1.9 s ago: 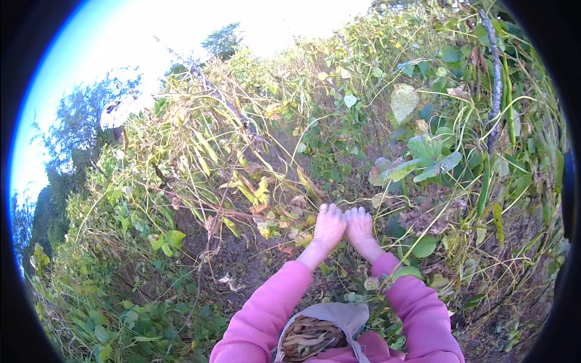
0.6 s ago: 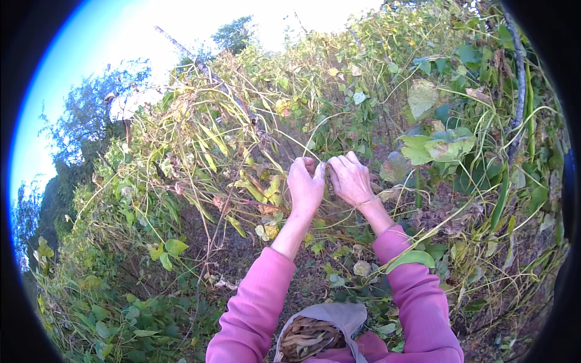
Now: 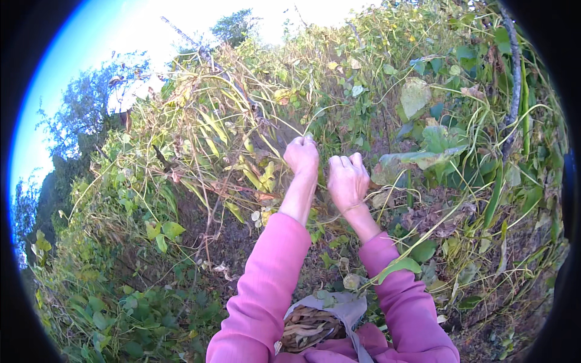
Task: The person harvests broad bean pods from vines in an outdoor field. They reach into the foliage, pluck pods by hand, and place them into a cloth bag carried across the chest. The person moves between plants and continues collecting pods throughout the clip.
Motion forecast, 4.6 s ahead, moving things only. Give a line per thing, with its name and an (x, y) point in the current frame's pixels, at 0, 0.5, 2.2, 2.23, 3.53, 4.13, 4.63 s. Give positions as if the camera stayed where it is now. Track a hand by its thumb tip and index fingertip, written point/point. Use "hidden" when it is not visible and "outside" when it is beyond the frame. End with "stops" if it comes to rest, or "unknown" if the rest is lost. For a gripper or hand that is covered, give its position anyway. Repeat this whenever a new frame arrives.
bunch of dry bean pods: hidden hidden (373, 276) (373, 277) (327, 288) (256, 258) (244, 270)
left hand: (308, 137)/(310, 145) (318, 152)/(308, 151) (344, 264)/(346, 261) (343, 264)/(344, 261) (284, 250)/(287, 248) (250, 202)/(255, 197) (258, 183)/(271, 176)
right hand: (335, 166)/(336, 167) (317, 258)/(319, 254) (368, 247)/(368, 241) (368, 247)/(367, 242) (324, 265)/(320, 270) (249, 228)/(246, 231) (244, 235)/(242, 238)

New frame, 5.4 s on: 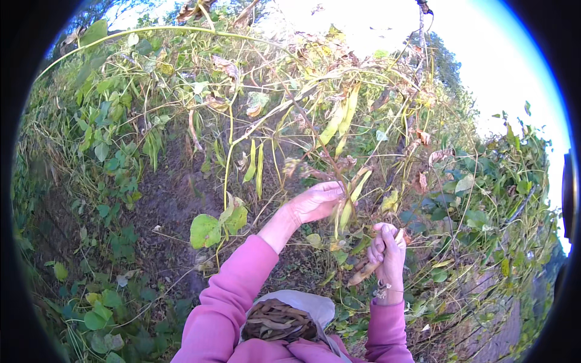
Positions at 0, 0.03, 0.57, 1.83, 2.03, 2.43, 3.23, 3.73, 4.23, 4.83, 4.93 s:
bunch of dry bean pods: (369, 268) (368, 268) (347, 272) hidden hidden hidden hidden hidden hidden hidden hidden
pale dry bean pod: (353, 183) (353, 183) (327, 177) hidden hidden hidden hidden hidden hidden hidden hidden
grey cloth bag of pods: (287, 317) (287, 317) (287, 317) (281, 328) (268, 329) (257, 325) (267, 311) stops
left hand: (340, 191)/(352, 188) (341, 191)/(352, 188) (328, 184)/(329, 180) (246, 324)/(243, 319) (236, 316)/(233, 310) (229, 311)/(231, 307) (299, 250)/(297, 248) (303, 178)/(296, 179) (300, 167)/(300, 174) (314, 172)/(310, 170) (315, 175)/(310, 173)
right hand: (388, 227)/(378, 227) (388, 228)/(378, 228) (350, 233)/(340, 236) (258, 350)/(249, 339) (250, 347)/(242, 335) (246, 323)/(241, 318) (309, 151)/(313, 145) (297, 180)/(292, 181) (324, 190)/(321, 193) (308, 178)/(309, 178) (307, 178)/(308, 176)

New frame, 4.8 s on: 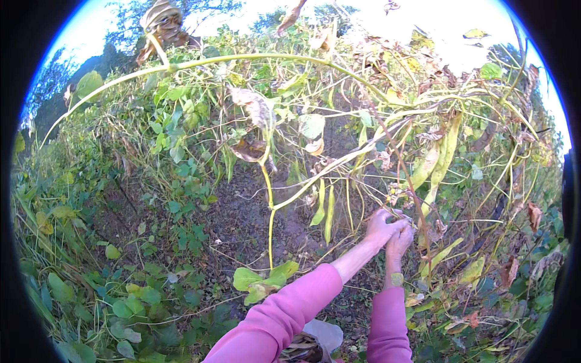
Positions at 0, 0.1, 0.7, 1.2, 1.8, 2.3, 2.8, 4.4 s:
brown bean pod: (391, 237) (389, 238) (382, 248) hidden hidden hidden hidden hidden
grey cloth bag of pods: (313, 341) (313, 341) (313, 341) (295, 342) (275, 342) (271, 341) (271, 337) (270, 335)
left hand: (404, 218)/(401, 213) (405, 221)/(400, 216) (399, 207)/(389, 212) (289, 319)/(304, 316) (248, 348)/(242, 339) (239, 351)/(235, 349) (243, 344)/(234, 339) (100, 269)/(108, 261)
right hand: (397, 220)/(398, 220) (395, 221)/(398, 219) (401, 237)/(400, 236) (278, 335)/(282, 325) (267, 351)/(249, 348) (267, 351)/(256, 349) (238, 321)/(226, 308) unknown

